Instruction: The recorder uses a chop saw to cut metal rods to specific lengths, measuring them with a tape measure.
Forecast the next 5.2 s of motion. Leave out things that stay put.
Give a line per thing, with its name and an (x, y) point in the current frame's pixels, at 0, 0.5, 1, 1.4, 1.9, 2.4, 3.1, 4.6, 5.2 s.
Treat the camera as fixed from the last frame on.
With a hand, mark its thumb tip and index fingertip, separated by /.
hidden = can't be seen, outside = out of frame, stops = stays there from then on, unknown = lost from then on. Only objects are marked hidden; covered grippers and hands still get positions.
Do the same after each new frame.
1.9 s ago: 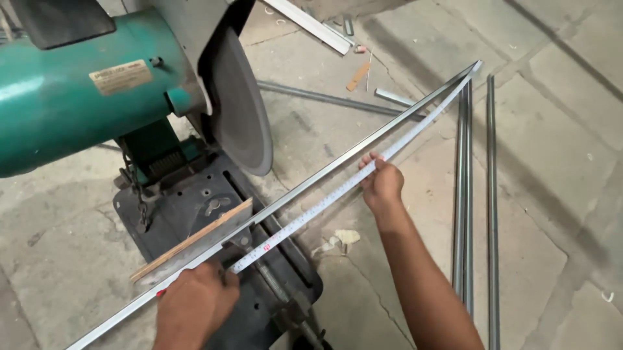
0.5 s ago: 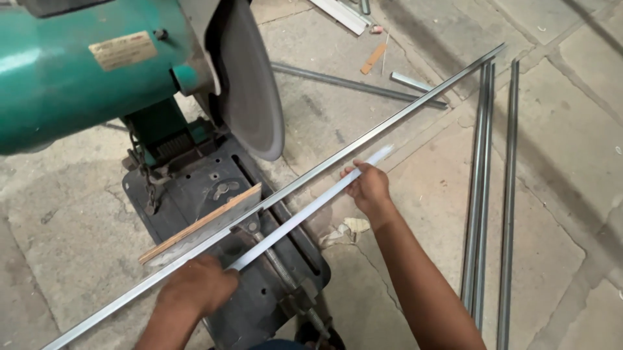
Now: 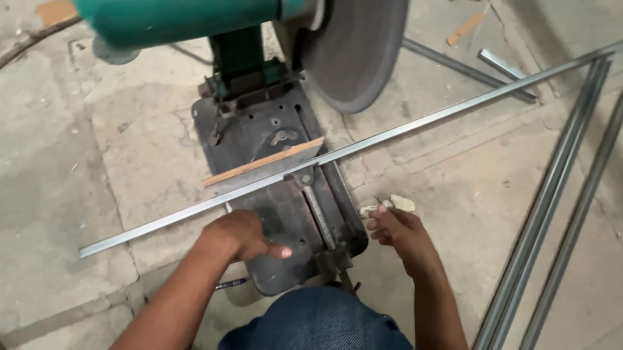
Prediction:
red tape measure: (241, 240) (207, 259) stops
green chop saw: (234, 19) (234, 19) (237, 18) (239, 88) (243, 82) (214, 106) (205, 107) (171, 97) (156, 90)
shorter silver metal rod: (200, 207) (159, 221) (136, 193) (137, 192) (114, 185) (96, 189) (104, 182) (101, 184) (89, 181)
left hand: (290, 252)/(250, 231) (214, 218)/(193, 209) (199, 192)/(187, 170) (204, 188)/(196, 168) (193, 180)/(183, 161) (200, 182)/(187, 164) (207, 181)/(191, 159) (203, 178)/(190, 166) (198, 171)/(188, 164)

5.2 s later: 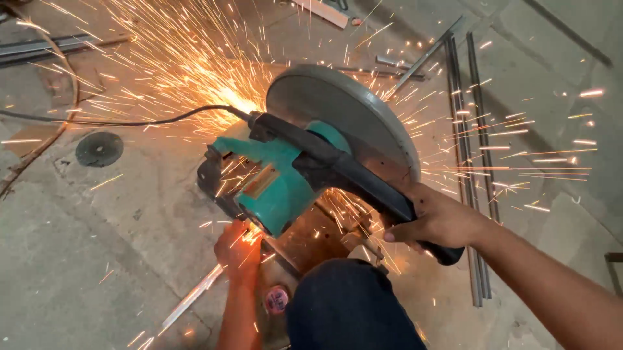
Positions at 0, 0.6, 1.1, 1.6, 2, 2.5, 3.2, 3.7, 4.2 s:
green chop saw: (290, 180) (294, 183) (295, 183) (297, 186) (295, 141) (276, 108) (255, 73) stops
shorter silver metal rod: (216, 271) (212, 274) (218, 268) (218, 266) (249, 232) (248, 233) (254, 223) (254, 225) (253, 232)
longer silver metal rod: hidden hidden hidden (400, 96) (400, 96) (400, 96) (400, 96) (405, 100) (448, 143)
left hand: (260, 228)/(250, 226) (259, 227)/(248, 225) (262, 231)/(247, 227) (261, 228)/(246, 224) (266, 224)/(247, 220) (266, 224)/(247, 222) (263, 227)/(244, 228) (259, 233)/(239, 233) (260, 239)/(240, 234)
right hand: (384, 239)/(379, 217) (385, 244)/(386, 226) (386, 241)/(381, 222) (380, 242)/(377, 224) (385, 108)/(354, 80) unknown

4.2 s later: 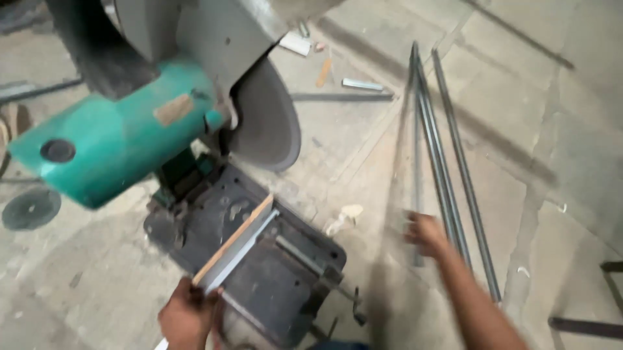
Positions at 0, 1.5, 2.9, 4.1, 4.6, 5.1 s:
shorter silver metal rod: (214, 283) (197, 290) (122, 306) outside outside outside
longer silver metal rod: (418, 160) (454, 142) stops
left hand: (222, 290)/(199, 287) (216, 283)/(189, 275) (150, 329)/(153, 311) (81, 346)/(75, 341) (88, 337)/(88, 338) (103, 349)/(101, 340)
right hand: (413, 215)/(409, 214) (355, 318)/(356, 319) (178, 345)/(152, 315) (90, 341)/(52, 323) outside/(39, 330) (58, 325)/(53, 294)

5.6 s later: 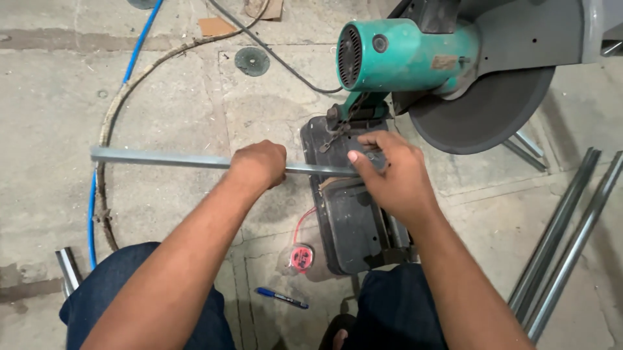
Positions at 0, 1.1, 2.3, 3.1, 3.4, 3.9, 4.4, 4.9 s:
green chop saw: (430, 60) (430, 60) (452, 71) (436, 70) (443, 74) (445, 75) (443, 76) (435, 70)
shorter silver metal rod: (232, 163) outside (505, 241) (498, 258) (503, 262) (495, 250) (488, 246) (481, 252)
left hand: (277, 177)/(275, 166) (527, 161)/(534, 101) (593, 35)/outside (569, 17)/outside (581, 27)/outside (585, 28)/outside (585, 31)/outside (584, 5)/outside
right hand: (354, 156)/(362, 139) (584, 239)/(560, 224) (512, 256)/(498, 253) (500, 269)/(501, 255) (509, 270)/(499, 261) (507, 267)/(490, 273) (500, 265)/(484, 275) (490, 268)/(476, 271)

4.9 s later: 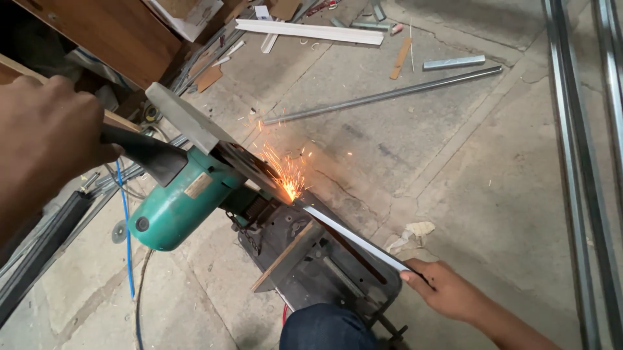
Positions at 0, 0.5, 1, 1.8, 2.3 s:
left hand: (115, 162)/(80, 133) (116, 160)/(68, 134) (119, 166)/(72, 131) (114, 161)/(77, 118) (109, 154)/(75, 111)
right hand: (401, 274)/(406, 278) (400, 274)/(405, 281) (408, 271)/(411, 273) (413, 269)/(406, 287) (411, 276)/(404, 299)

